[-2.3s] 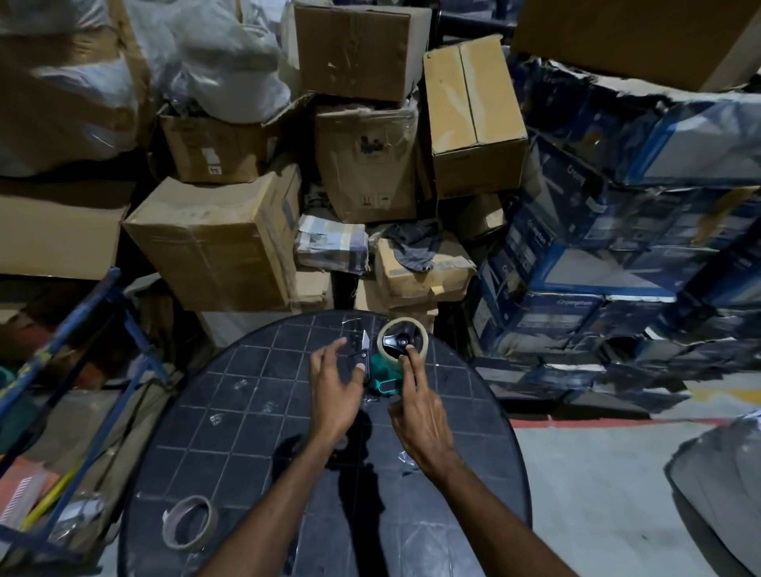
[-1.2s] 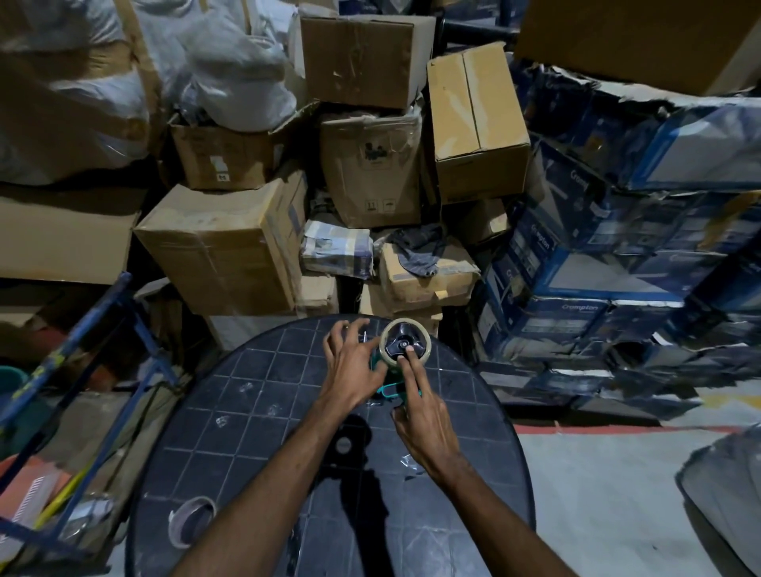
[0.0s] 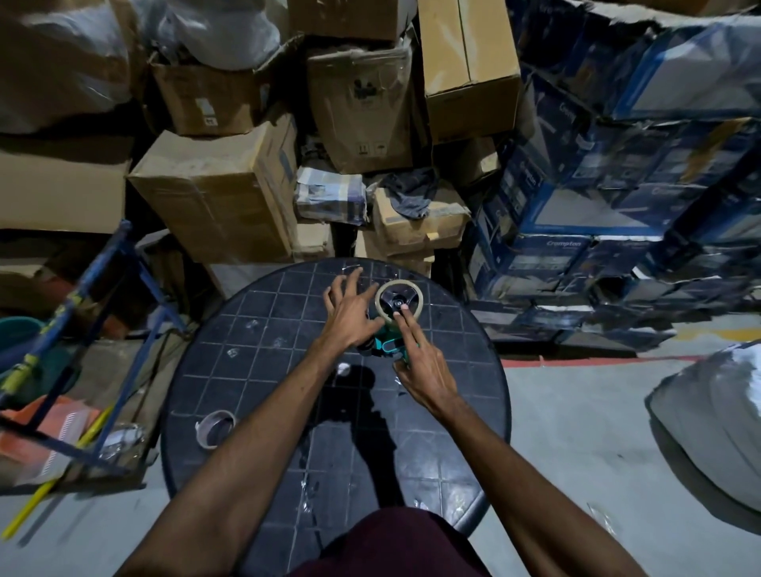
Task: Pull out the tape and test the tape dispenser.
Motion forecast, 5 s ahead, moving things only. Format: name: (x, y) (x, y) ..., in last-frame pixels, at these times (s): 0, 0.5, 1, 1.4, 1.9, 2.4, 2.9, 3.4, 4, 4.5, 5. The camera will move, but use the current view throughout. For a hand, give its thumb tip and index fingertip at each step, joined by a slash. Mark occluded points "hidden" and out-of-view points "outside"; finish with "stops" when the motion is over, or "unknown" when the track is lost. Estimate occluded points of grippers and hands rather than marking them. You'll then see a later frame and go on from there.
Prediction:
teal tape dispenser with tape roll: (386, 322) (392, 332) (396, 326) (402, 320) (404, 322) (401, 322) (397, 319) (389, 335) (378, 340) (369, 342) (377, 352)
left hand: (382, 322)/(376, 288) (384, 328)/(384, 299) (387, 321)/(388, 292) (399, 323)/(388, 315) (396, 326)/(393, 325) (390, 328)/(393, 326) (391, 323)/(388, 323) (385, 340)/(381, 342) (373, 356)/(370, 360) (356, 365)/(350, 371) (355, 375)/(345, 382)
right hand: (405, 364)/(400, 311) (408, 374)/(404, 321) (411, 368)/(409, 313) (414, 364)/(413, 311) (415, 368)/(414, 315) (413, 366)/(410, 314) (410, 363)/(409, 310) (388, 371)/(406, 345) (386, 371)/(391, 344) (377, 373)/(386, 349) (372, 373)/(392, 353)

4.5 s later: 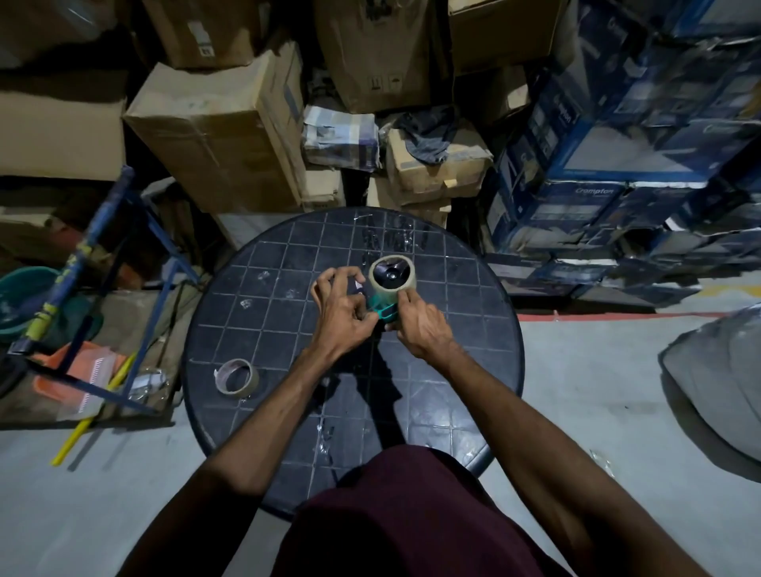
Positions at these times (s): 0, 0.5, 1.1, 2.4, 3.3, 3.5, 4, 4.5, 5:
teal tape dispenser with tape roll: (384, 294) (392, 305) (401, 321) (392, 319) (342, 318) (336, 327) (370, 343) (414, 423) (408, 490)
left hand: (371, 317)/(364, 323) (369, 327)/(359, 334) (371, 318)/(361, 314) (382, 342)/(387, 362) (368, 356)/(365, 346) (364, 366)/(355, 353) (372, 405)/(377, 388) (425, 482)/(422, 475) (420, 553)/(408, 543)
right hand: (392, 326)/(401, 301) (387, 325)/(407, 306) (390, 323)/(408, 325) (394, 313)/(394, 308) (402, 332)/(396, 338) (417, 332)/(399, 358) (406, 371)/(402, 375) (447, 437)/(441, 438) (437, 457)/(437, 455)

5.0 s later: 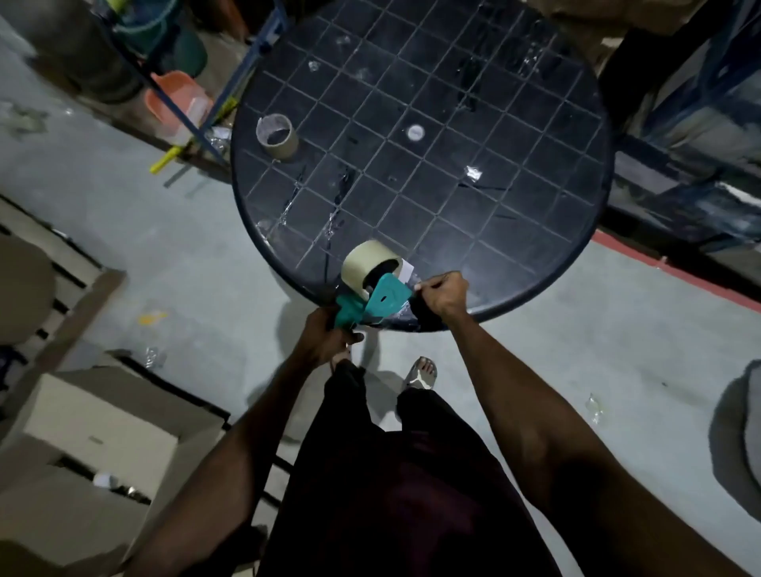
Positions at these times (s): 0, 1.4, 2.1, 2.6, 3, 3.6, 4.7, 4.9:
teal tape dispenser with tape roll: (373, 289) (365, 327) (381, 345) (331, 347) (338, 330) (348, 287) (386, 140) (386, 131)
left hand: (357, 336)/(352, 325) (350, 367)/(333, 351) (355, 384)/(355, 386) (309, 372)/(317, 384) (318, 365)/(308, 350) (346, 331)/(326, 317) (376, 190)/(363, 173) (373, 179)/(362, 163)
right hand: (420, 288)/(422, 287) (428, 319)/(410, 292) (427, 324)/(412, 295) (431, 330)/(412, 299) (431, 337)/(413, 297) (392, 308)/(407, 242) (412, 170)/(433, 126) (408, 163)/(431, 123)

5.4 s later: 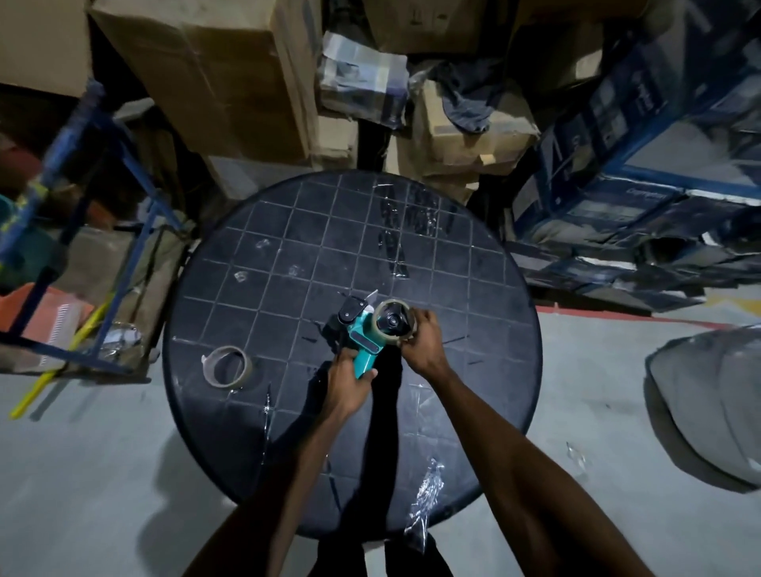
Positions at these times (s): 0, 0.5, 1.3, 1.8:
teal tape dispenser with tape roll: (373, 328) (375, 308) (368, 291) (369, 286)
left hand: (374, 372)/(359, 359) (384, 345)/(369, 338) (381, 327)/(364, 321) (383, 320)/(365, 314)
right hand: (401, 346)/(404, 315) (403, 319)/(404, 292) (393, 295)/(395, 274) (398, 304)/(402, 277)

